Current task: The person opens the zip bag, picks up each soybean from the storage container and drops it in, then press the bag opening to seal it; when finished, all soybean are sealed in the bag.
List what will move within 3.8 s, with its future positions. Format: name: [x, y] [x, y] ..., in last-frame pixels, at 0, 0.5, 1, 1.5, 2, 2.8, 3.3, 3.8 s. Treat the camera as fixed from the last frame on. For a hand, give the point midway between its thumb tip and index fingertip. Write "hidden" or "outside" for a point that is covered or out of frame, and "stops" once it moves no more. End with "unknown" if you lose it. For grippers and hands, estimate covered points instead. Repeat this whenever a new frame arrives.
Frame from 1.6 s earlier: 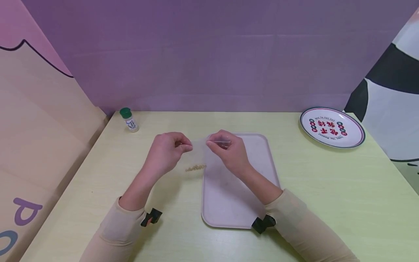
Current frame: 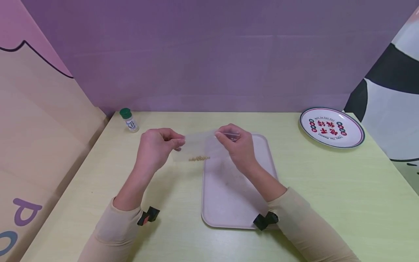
clear zip bag with soybeans: [200, 145] [203, 136] [210, 133] [206, 136] [181, 146] [171, 165] [171, 170] [170, 170]
left hand: [193, 140] [189, 127] [198, 133] [190, 127] [173, 125] [167, 143] [170, 148] [168, 149]
right hand: [224, 134] [233, 126] [241, 118] [240, 117] [244, 115] [246, 114] [245, 115] [242, 118]

